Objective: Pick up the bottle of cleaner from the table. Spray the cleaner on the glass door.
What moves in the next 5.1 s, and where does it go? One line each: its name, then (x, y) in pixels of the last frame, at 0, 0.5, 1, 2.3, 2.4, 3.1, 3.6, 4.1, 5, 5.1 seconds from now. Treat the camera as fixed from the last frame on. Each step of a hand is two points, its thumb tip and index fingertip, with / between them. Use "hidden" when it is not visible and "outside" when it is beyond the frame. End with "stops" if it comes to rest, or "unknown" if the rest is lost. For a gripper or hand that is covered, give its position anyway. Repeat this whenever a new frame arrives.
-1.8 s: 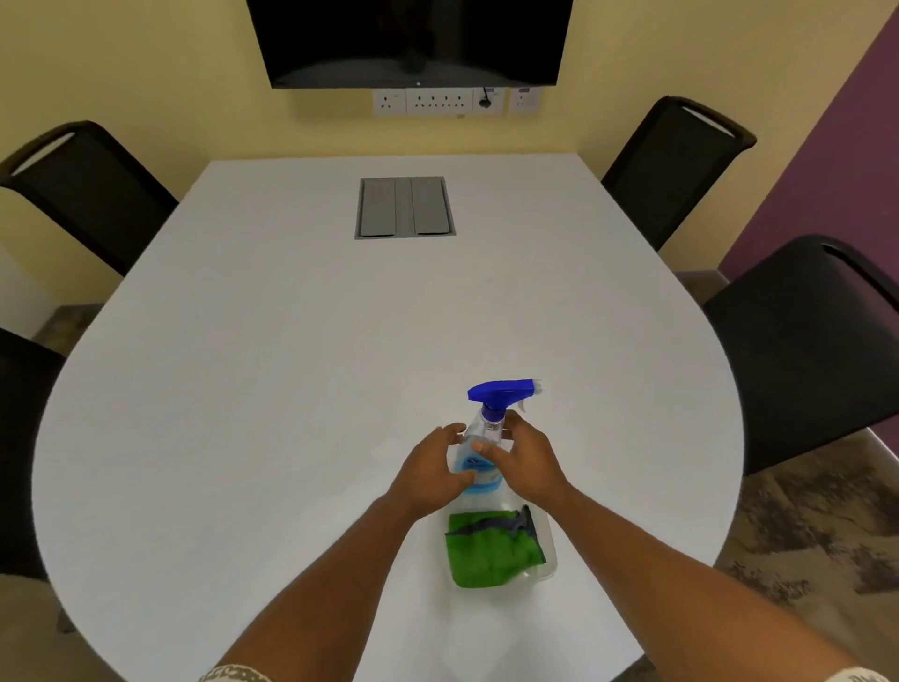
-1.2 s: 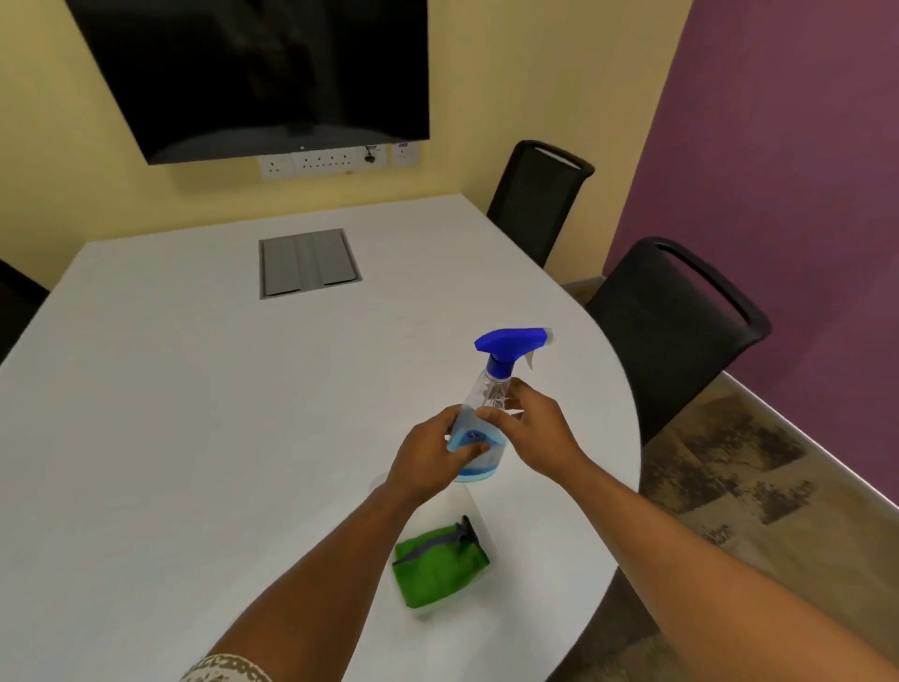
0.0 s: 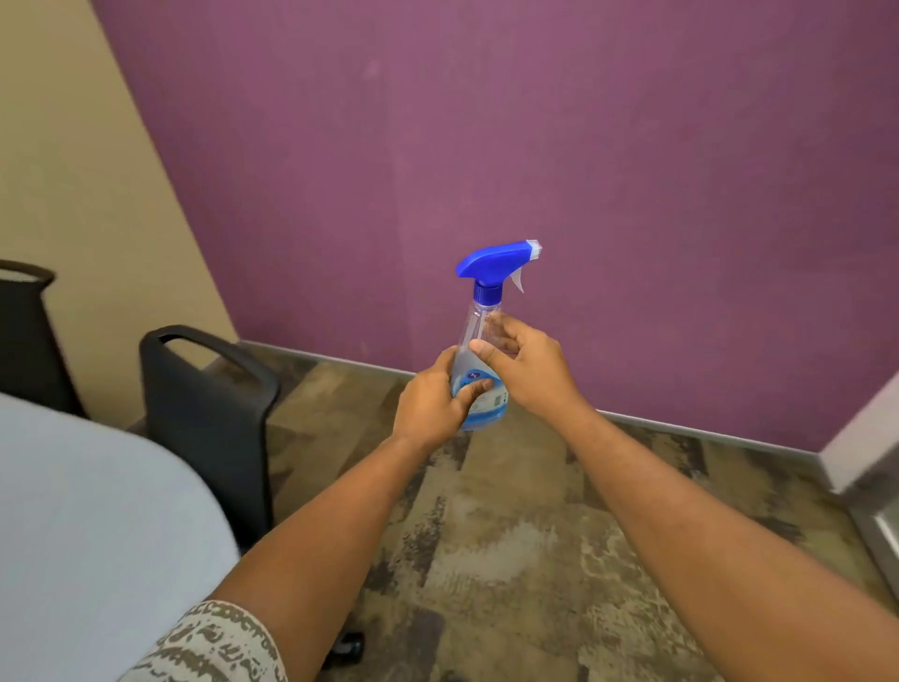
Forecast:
spray bottle with blue trigger head: (485, 340) (619, 296) (821, 281) outside outside outside outside outside outside outside
left hand: (488, 375)/(462, 348) (607, 322)/(599, 304) (791, 310)/(788, 289) outside outside outside outside outside outside outside
right hand: (472, 342)/(488, 312) (601, 292)/(633, 276) (801, 246)/(859, 236) outside outside outside outside outside outside outside

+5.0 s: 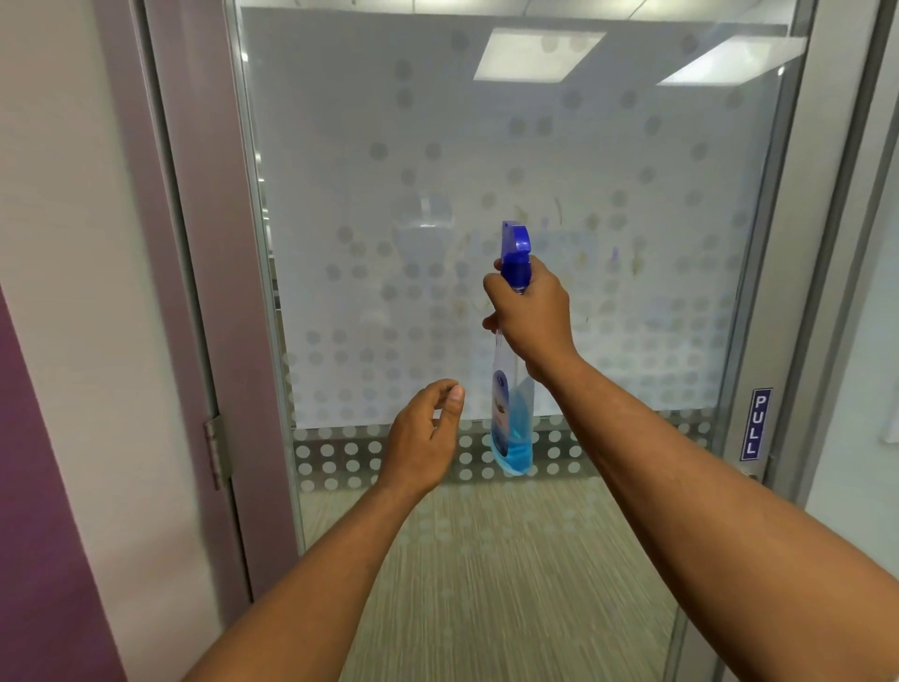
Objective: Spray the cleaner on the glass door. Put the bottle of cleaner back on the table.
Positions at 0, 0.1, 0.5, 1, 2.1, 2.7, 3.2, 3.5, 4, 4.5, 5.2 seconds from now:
spray bottle with blue trigger head: (513, 359) (510, 361) (514, 355) (589, 318) (463, 409) (553, 417) (709, 533) outside outside hidden hidden
left hand: (456, 389)/(455, 380) (455, 389)/(453, 380) (465, 388)/(463, 378) (488, 383)/(484, 369) (430, 413)/(429, 395) (444, 444)/(446, 419) (713, 599)/(660, 481) outside/(876, 594) outside unknown
right hand: (491, 276)/(497, 276) (490, 278)/(496, 285) (497, 277)/(502, 288) (585, 232)/(588, 244) (435, 332)/(443, 333) (549, 333)/(555, 332) (695, 424)/(701, 413) outside outside unknown

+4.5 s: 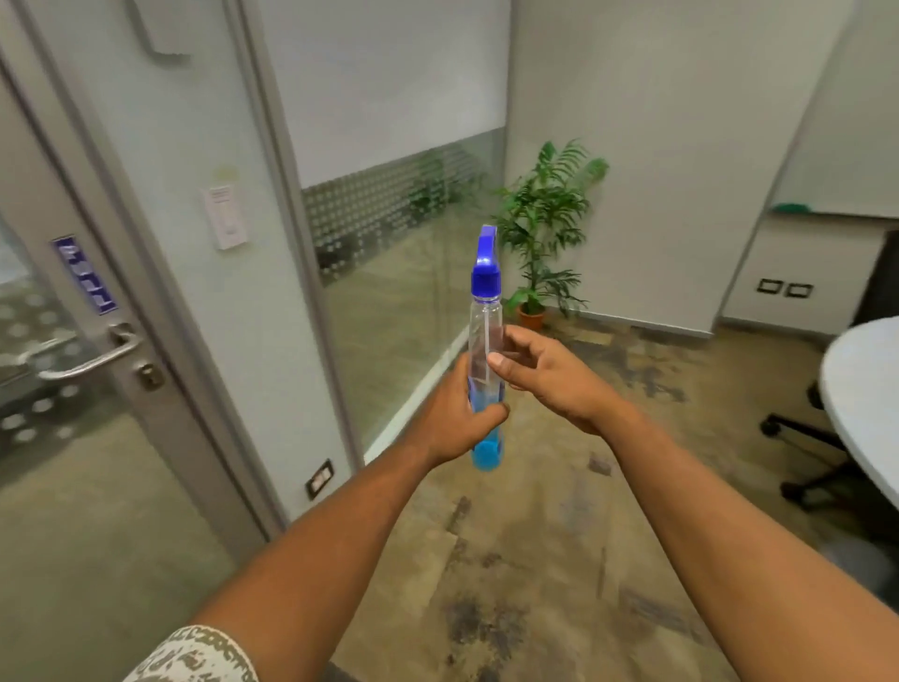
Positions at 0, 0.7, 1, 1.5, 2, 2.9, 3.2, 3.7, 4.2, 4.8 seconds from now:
spray bottle with blue trigger head: (486, 352) (695, 299) (778, 309) outside outside outside outside outside outside outside
left hand: (505, 408)/(499, 347) (692, 325)/(688, 310) (771, 337)/(770, 315) (870, 346)/(887, 318) outside outside outside outside outside outside
right hand: (493, 360)/(480, 338) (695, 288)/(698, 278) (773, 298)/(786, 287) outside outside outside outside outside outside outside

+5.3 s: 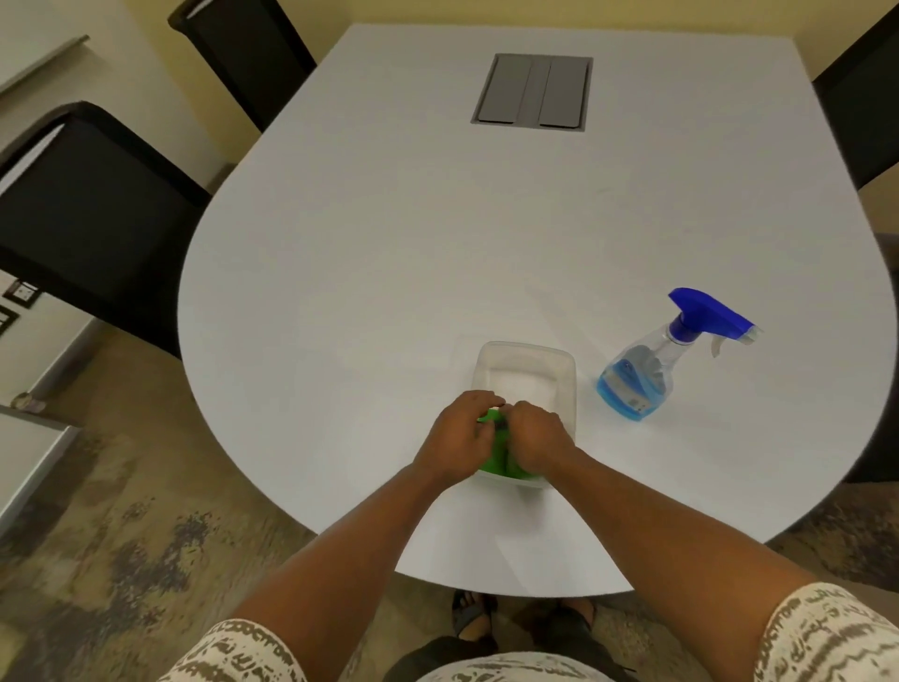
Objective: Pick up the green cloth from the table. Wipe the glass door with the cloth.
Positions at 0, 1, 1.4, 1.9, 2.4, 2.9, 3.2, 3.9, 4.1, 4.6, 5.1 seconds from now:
green cloth with grey edging: (499, 443) (511, 403) (486, 500) outside outside hidden hidden hidden hidden hidden hidden
left hand: (485, 422)/(498, 402) (452, 394)/(443, 374) (452, 463)/(459, 455) outside outside unknown
right hand: (504, 433)/(505, 420) (514, 387)/(517, 362) (463, 467)/(458, 451) outside outside outside unknown

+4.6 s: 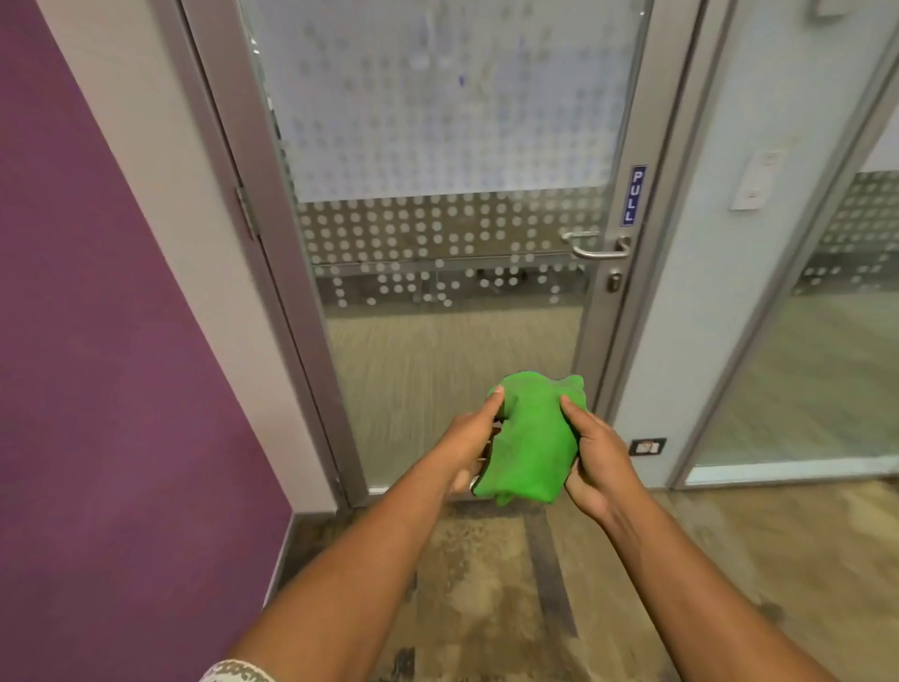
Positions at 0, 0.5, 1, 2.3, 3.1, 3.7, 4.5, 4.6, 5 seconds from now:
green cloth with grey edging: (532, 437) (487, 332) (435, 301) (420, 204) (412, 177) (442, 148) (424, 125) (444, 116) (432, 120)
left hand: (504, 389)/(518, 420) (467, 309)/(469, 332) (434, 276)/(441, 285) (373, 157)/(364, 109) (372, 157)/(363, 109) (370, 155)/(361, 106) (381, 71)/(369, 15) stops
right hand: (556, 404)/(540, 400) (516, 321)/(498, 312) (443, 289)/(430, 282) (416, 194)/(414, 200) (389, 189)/(396, 170) (420, 159)/(432, 151) (408, 135)/(412, 101) (426, 121)/(435, 88) (416, 128)/(419, 92)

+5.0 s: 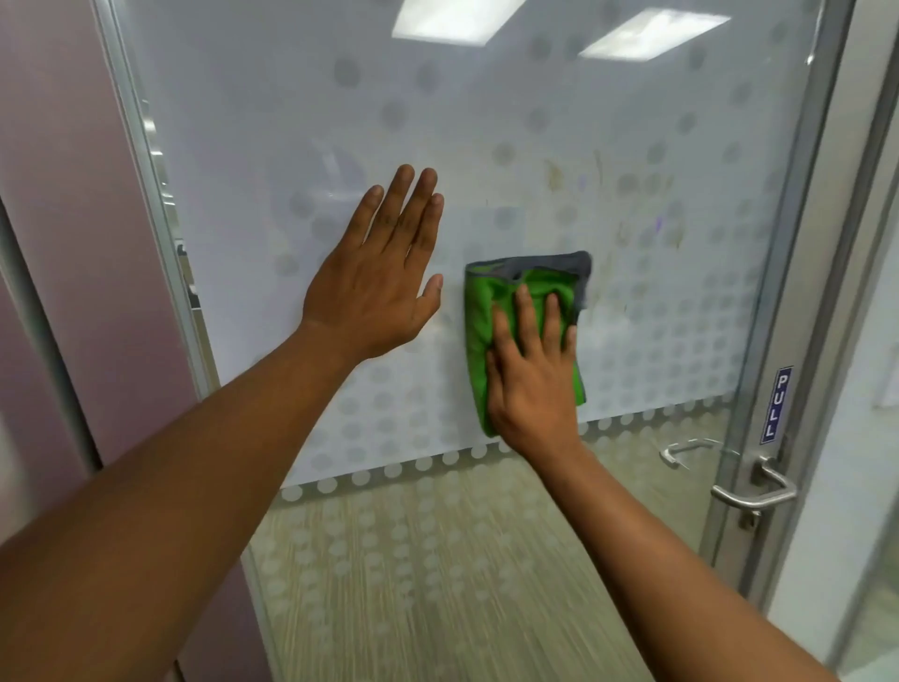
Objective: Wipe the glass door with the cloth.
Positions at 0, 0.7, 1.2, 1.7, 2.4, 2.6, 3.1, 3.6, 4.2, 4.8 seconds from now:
green cloth with grey edging: (525, 339) (523, 237) (512, 204) (509, 215) (533, 297) (595, 335) (609, 286) (615, 286) (644, 248) (647, 165)
left hand: (443, 269)/(437, 183) (441, 270)/(433, 181) (426, 261)/(409, 165) (429, 262)/(410, 169) (499, 240)/(488, 147) (515, 263)/(509, 178) (513, 270)/(511, 184) stops
right hand: (493, 349)/(498, 295) (489, 262)/(494, 195) (459, 204)/(482, 143) (454, 208)/(475, 152) (483, 291)/(507, 239) (557, 322)/(587, 281) (574, 271)/(612, 232) (581, 264)/(623, 229) (614, 219)/(653, 187) (609, 140)/(647, 98)

